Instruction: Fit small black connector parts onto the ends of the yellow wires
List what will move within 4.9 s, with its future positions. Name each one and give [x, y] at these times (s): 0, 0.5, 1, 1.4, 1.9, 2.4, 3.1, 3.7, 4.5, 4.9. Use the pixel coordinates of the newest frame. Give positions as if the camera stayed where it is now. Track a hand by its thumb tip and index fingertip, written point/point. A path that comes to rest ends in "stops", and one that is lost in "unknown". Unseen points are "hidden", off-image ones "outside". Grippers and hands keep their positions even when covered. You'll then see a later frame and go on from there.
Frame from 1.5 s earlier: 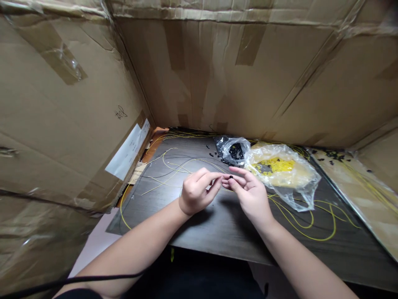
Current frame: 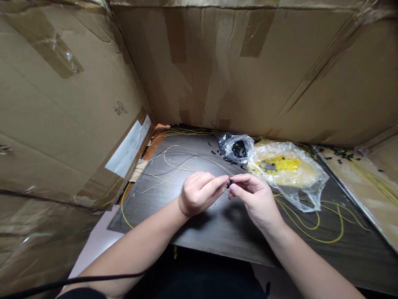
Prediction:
left hand: [224, 184]/[227, 180] [226, 185]/[227, 181] [226, 186]/[228, 182] [226, 188]/[228, 183] [226, 187]/[228, 183] [226, 185]/[228, 181] [223, 189]/[228, 180] [226, 186]/[229, 184] [231, 177]/[226, 182] [230, 181]/[227, 185]
right hand: [231, 188]/[231, 181] [231, 188]/[232, 182] [230, 189]/[233, 185] [231, 187]/[233, 182] [233, 184]/[231, 178] [232, 185]/[231, 180] [232, 185]/[231, 181] [233, 184]/[232, 179] [238, 179]/[238, 178] [240, 183]/[232, 182]

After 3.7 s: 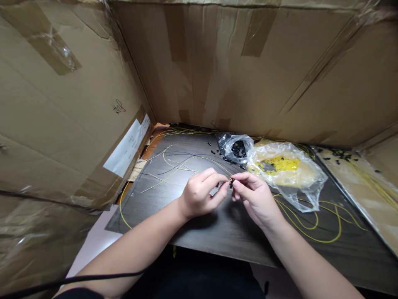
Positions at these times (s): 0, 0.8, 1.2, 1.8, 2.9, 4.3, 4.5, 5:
left hand: [226, 186]/[229, 184] [232, 177]/[226, 182] [230, 181]/[227, 185] [228, 180]/[226, 184] [226, 185]/[227, 182] stops

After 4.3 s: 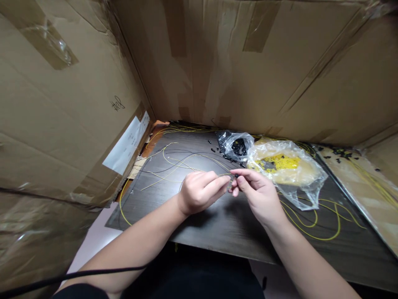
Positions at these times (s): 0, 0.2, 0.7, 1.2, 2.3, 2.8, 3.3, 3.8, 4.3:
right hand: [238, 178]/[232, 173] [235, 180]/[231, 175] [232, 188]/[233, 182] stops

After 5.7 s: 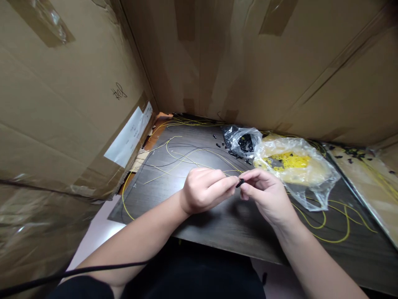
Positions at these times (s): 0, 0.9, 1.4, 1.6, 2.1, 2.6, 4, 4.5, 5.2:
small black connector: [240, 183] [245, 190] [244, 190] [247, 185] hidden hidden hidden hidden hidden
thin yellow wire: [237, 182] [241, 191] [241, 192] [242, 191] [240, 186] [237, 188] [242, 181] stops
left hand: [236, 186]/[237, 181] [237, 198]/[240, 189] [238, 192]/[240, 188] [238, 193]/[241, 190] [232, 195]/[237, 189] [233, 188]/[229, 193] [240, 184]/[241, 184] [238, 182]/[237, 182] [237, 176]/[233, 179]
right hand: [239, 187]/[241, 180] [242, 197]/[245, 190] [242, 197]/[245, 190] [244, 192]/[248, 184] [253, 187]/[243, 182] [242, 189]/[238, 192] [243, 187]/[245, 179] [247, 182]/[245, 180] [252, 179]/[252, 181]

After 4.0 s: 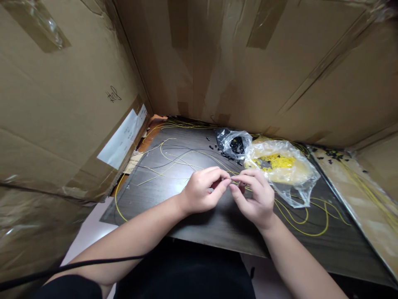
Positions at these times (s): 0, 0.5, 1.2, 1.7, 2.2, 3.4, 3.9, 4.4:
left hand: [229, 184]/[230, 184] [227, 182]/[227, 182] [227, 177]/[223, 179] [227, 176]/[222, 180] [227, 179]/[224, 182] [224, 179]/[228, 181] [224, 181]/[226, 184] [226, 182]/[228, 182]
right hand: [232, 187]/[233, 179] [235, 182]/[234, 180] [240, 179]/[240, 181] [231, 185]/[229, 180] stops

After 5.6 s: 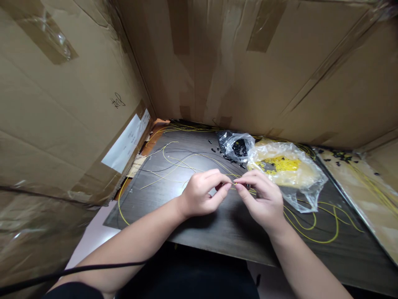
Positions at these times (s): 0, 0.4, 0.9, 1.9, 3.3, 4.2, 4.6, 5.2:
small black connector: hidden hidden hidden hidden [234, 183] [236, 191] stops
thin yellow wire: [233, 183] [233, 185] [233, 184] [233, 182] [231, 182] [233, 190] stops
left hand: [229, 188]/[232, 188] [230, 188]/[232, 189] [228, 189]/[234, 185] [227, 186]/[231, 181] [228, 186]/[230, 183] [232, 197]/[237, 189] [226, 201]/[238, 189] [230, 194]/[236, 193]
right hand: [237, 186]/[235, 184] [237, 188]/[237, 188] [237, 187]/[235, 188] [236, 187]/[234, 183] [233, 189]/[234, 182] [229, 197]/[236, 190] [230, 197]/[237, 190] [230, 201]/[239, 193]

